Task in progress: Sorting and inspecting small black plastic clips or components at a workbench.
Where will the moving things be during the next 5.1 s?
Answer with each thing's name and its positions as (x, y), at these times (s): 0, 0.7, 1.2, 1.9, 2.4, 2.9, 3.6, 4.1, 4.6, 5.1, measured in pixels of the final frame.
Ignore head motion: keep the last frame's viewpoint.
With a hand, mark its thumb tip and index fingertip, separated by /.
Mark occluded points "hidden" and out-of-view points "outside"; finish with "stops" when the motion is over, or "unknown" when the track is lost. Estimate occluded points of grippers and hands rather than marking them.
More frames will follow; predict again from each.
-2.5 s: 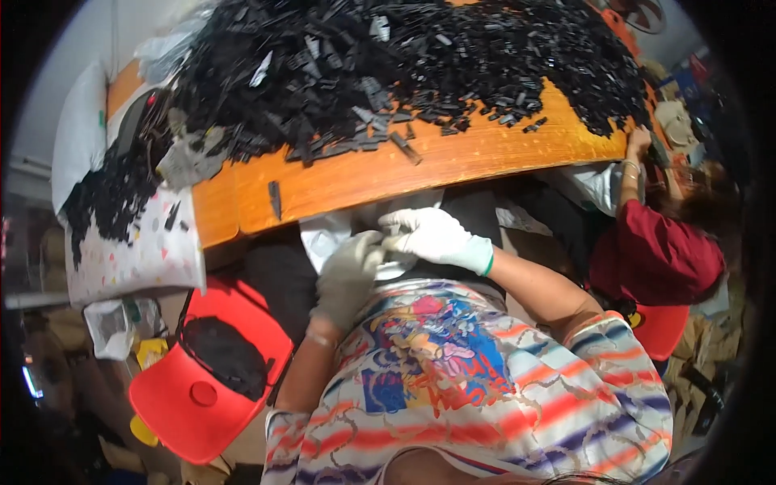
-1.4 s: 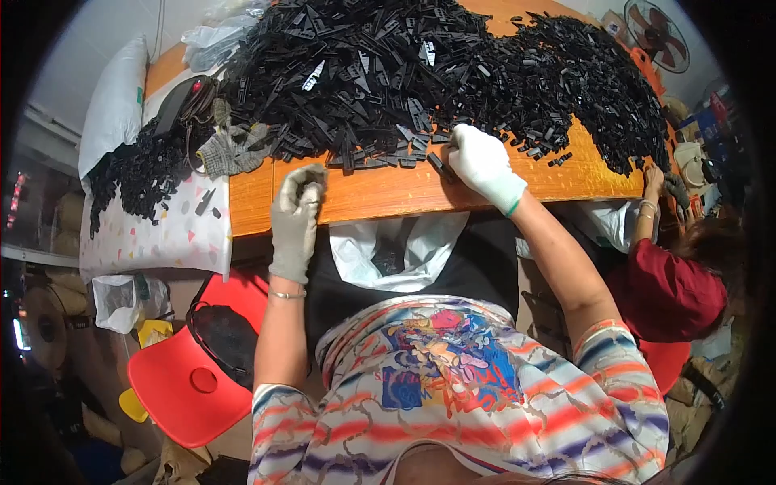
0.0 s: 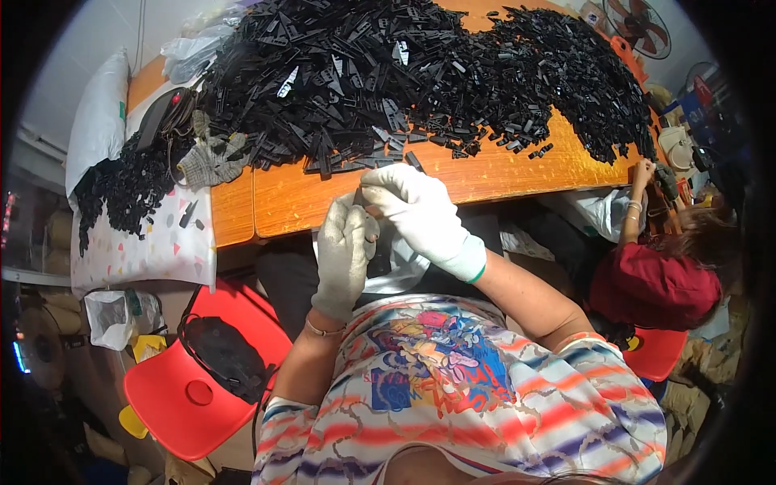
black pointed plastic clip: (359, 198) (361, 204) (379, 224) (400, 249) hidden hidden hidden hidden hidden hidden
black forked plastic clip: (415, 162) (415, 162) (415, 162) (415, 162) (415, 162) (418, 162) (423, 160) (416, 177) (405, 167) (400, 175)
left hand: (360, 209)/(371, 197) (361, 211)/(370, 201) (372, 179)/(387, 191) (402, 255)/(405, 265) (386, 216)/(396, 194) (414, 175)/(411, 170) (424, 173)/(411, 159) (414, 182)/(422, 178) (399, 177)/(406, 169) (397, 181)/(402, 175)
right hand: (370, 188)/(366, 181) (372, 209)/(370, 192) (384, 186)/(391, 180) (398, 234)/(407, 241) (450, 149)/(457, 148) (453, 154)/(459, 154) (457, 158)/(452, 155) (425, 165)/(419, 159) (420, 164)/(415, 155) (409, 179)/(410, 169)

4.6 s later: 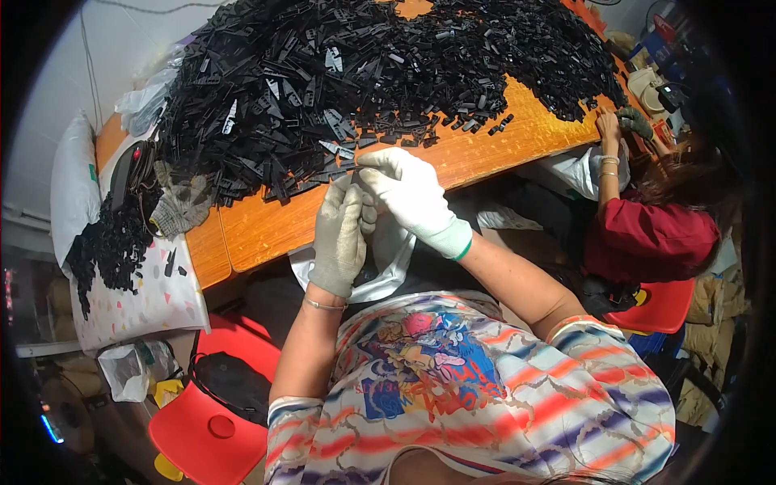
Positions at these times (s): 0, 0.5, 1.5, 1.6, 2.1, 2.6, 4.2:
black forked plastic clip: (355, 177) (353, 186) (349, 199) (353, 211) hidden hidden hidden
black pointed plastic clip: hidden hidden hidden hidden hidden (284, 200) (315, 194)
left hand: (353, 188)/(359, 177) (351, 192)/(357, 184) (344, 207)/(355, 219) (353, 214)/(363, 228) (343, 255)/(341, 236) (292, 194)/(268, 181) (309, 203)/(313, 187)
right hand: (369, 170)/(364, 162) (363, 188)/(363, 177) (364, 188)/(357, 197) (363, 197)/(363, 211) (408, 152)/(403, 147) (408, 149)/(398, 140) (322, 187)/(322, 174)

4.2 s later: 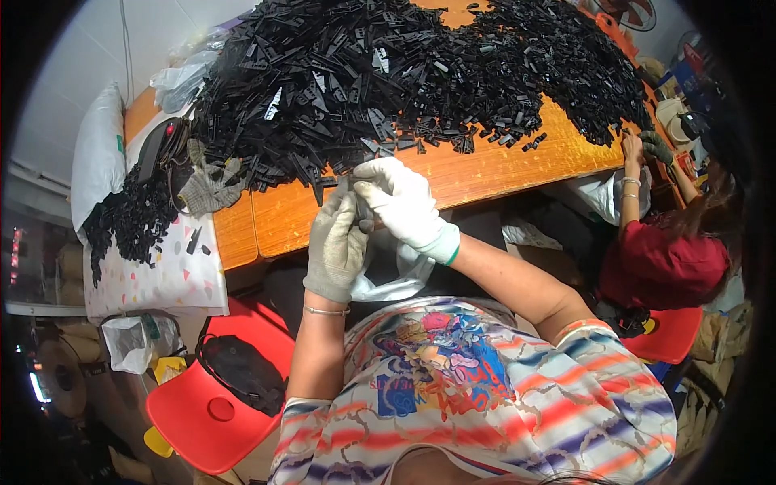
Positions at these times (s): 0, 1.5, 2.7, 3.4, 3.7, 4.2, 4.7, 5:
black pointed plastic clip: (353, 188) (346, 196) (361, 211) hidden hidden hidden hidden hidden
left hand: (346, 196)/(351, 182) (344, 202)/(350, 196) (362, 217)/(374, 226) (345, 221)/(341, 203) (357, 193)/(345, 190) (351, 208)/(334, 192) (343, 208)/(357, 203) (345, 209)/(356, 206)
right hand: (361, 183)/(361, 170) (354, 201)/(353, 180) (365, 203)/(368, 214) (414, 144)/(426, 143) (415, 150)/(425, 143) (407, 178)/(399, 177) (366, 192)/(361, 189) (366, 187)/(360, 174)

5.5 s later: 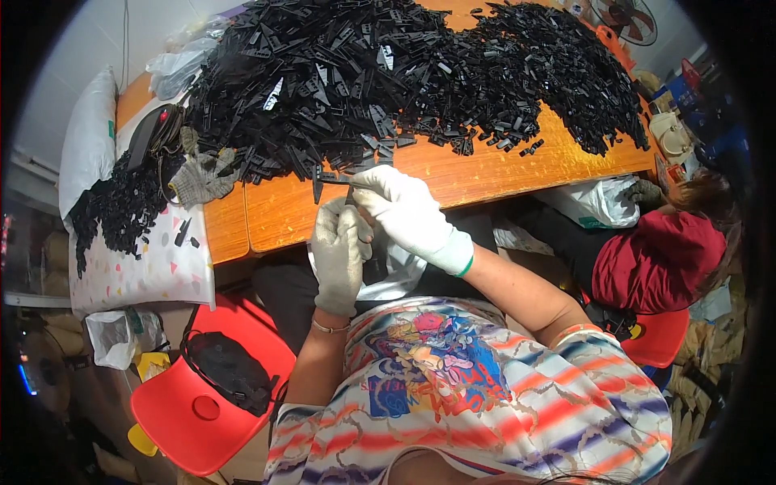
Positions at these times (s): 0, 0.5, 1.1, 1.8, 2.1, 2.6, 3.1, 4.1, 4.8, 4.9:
black pointed plastic clip: (349, 195) (357, 201) (366, 209) hidden hidden hidden hidden hidden hidden hidden
black pointed plastic clip: (318, 190) (318, 190) (318, 190) (318, 190) (318, 190) (322, 174) (318, 186) (318, 184) (325, 185) (329, 189)
left hand: (349, 211)/(354, 208) (354, 201)/(362, 200) (360, 215)/(369, 219) (344, 264)/(344, 244) (315, 227)/(308, 210) (321, 189)/(310, 183) (316, 199)/(308, 185) (328, 186)/(336, 175) (330, 195)/(338, 186) (331, 195)/(341, 192)
right hand: (361, 190)/(356, 177) (365, 208)/(371, 199) (382, 196)/(372, 200) (447, 167)/(448, 162) (455, 149)/(462, 142) (441, 162)/(446, 159) (446, 146)/(445, 144) (352, 179)/(343, 175) (343, 184)/(339, 176) (345, 186)/(341, 182)

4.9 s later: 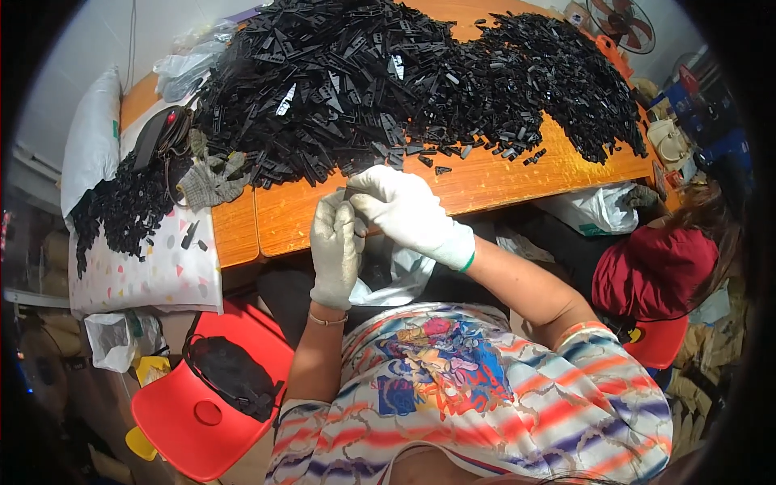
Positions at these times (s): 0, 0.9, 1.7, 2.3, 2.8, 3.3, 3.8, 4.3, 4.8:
black pointed plastic clip: (349, 194) (367, 194) hidden hidden hidden hidden hidden hidden hidden
black pointed plastic clip: (355, 187) (355, 187) (355, 187) (361, 197) (368, 188) (373, 189) hidden hidden hidden
left hand: (343, 202)/(353, 198) (364, 204)/(372, 212) (354, 257)/(355, 237) (349, 203)/(343, 195) (363, 198)/(369, 188) (368, 201)/(372, 190) (360, 202)/(372, 202) (381, 183)/(391, 188) (383, 225)/(392, 235)
right hand: (358, 193)/(353, 188) (382, 189)/(372, 185) (435, 170)/(438, 166) (451, 167)/(458, 162) (392, 182)/(382, 176) (381, 177)/(377, 170) (378, 211)/(380, 199) (394, 187)/(393, 180) (383, 212)/(385, 219)

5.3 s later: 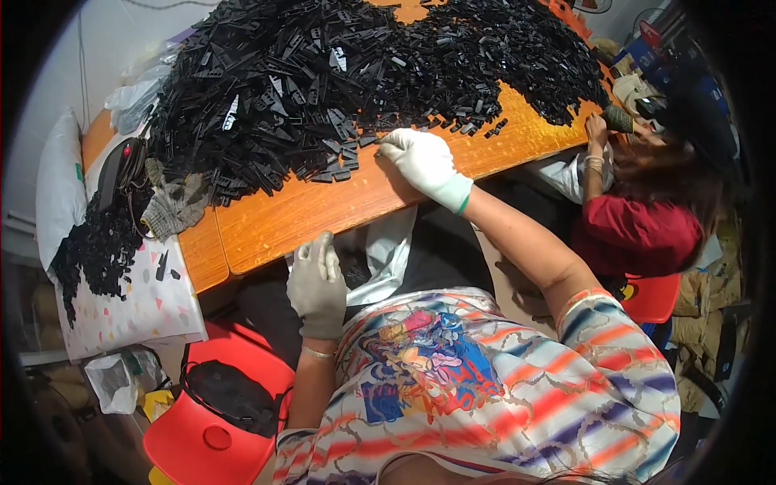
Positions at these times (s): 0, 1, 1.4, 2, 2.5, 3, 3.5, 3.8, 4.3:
black pointed plastic clip: (318, 178) (317, 195) (328, 198) (325, 195) (328, 201) (336, 193) (344, 186) hidden hidden
left hand: (330, 252)/(325, 233) (321, 202)/(307, 201) (326, 210)/(316, 200) (317, 204)/(330, 195) (326, 210)/(331, 203) (329, 206)/(341, 212) (335, 192)/(347, 197) (338, 209)/(349, 217) (334, 253)/(336, 242)
right hand: (380, 146)/(386, 147) (385, 177)/(390, 186) (366, 198)/(369, 201) (336, 184)/(329, 180) (335, 198)/(332, 188) (342, 215)/(347, 204) (353, 177)/(356, 174) (355, 197)/(352, 208) (352, 187)/(354, 180)

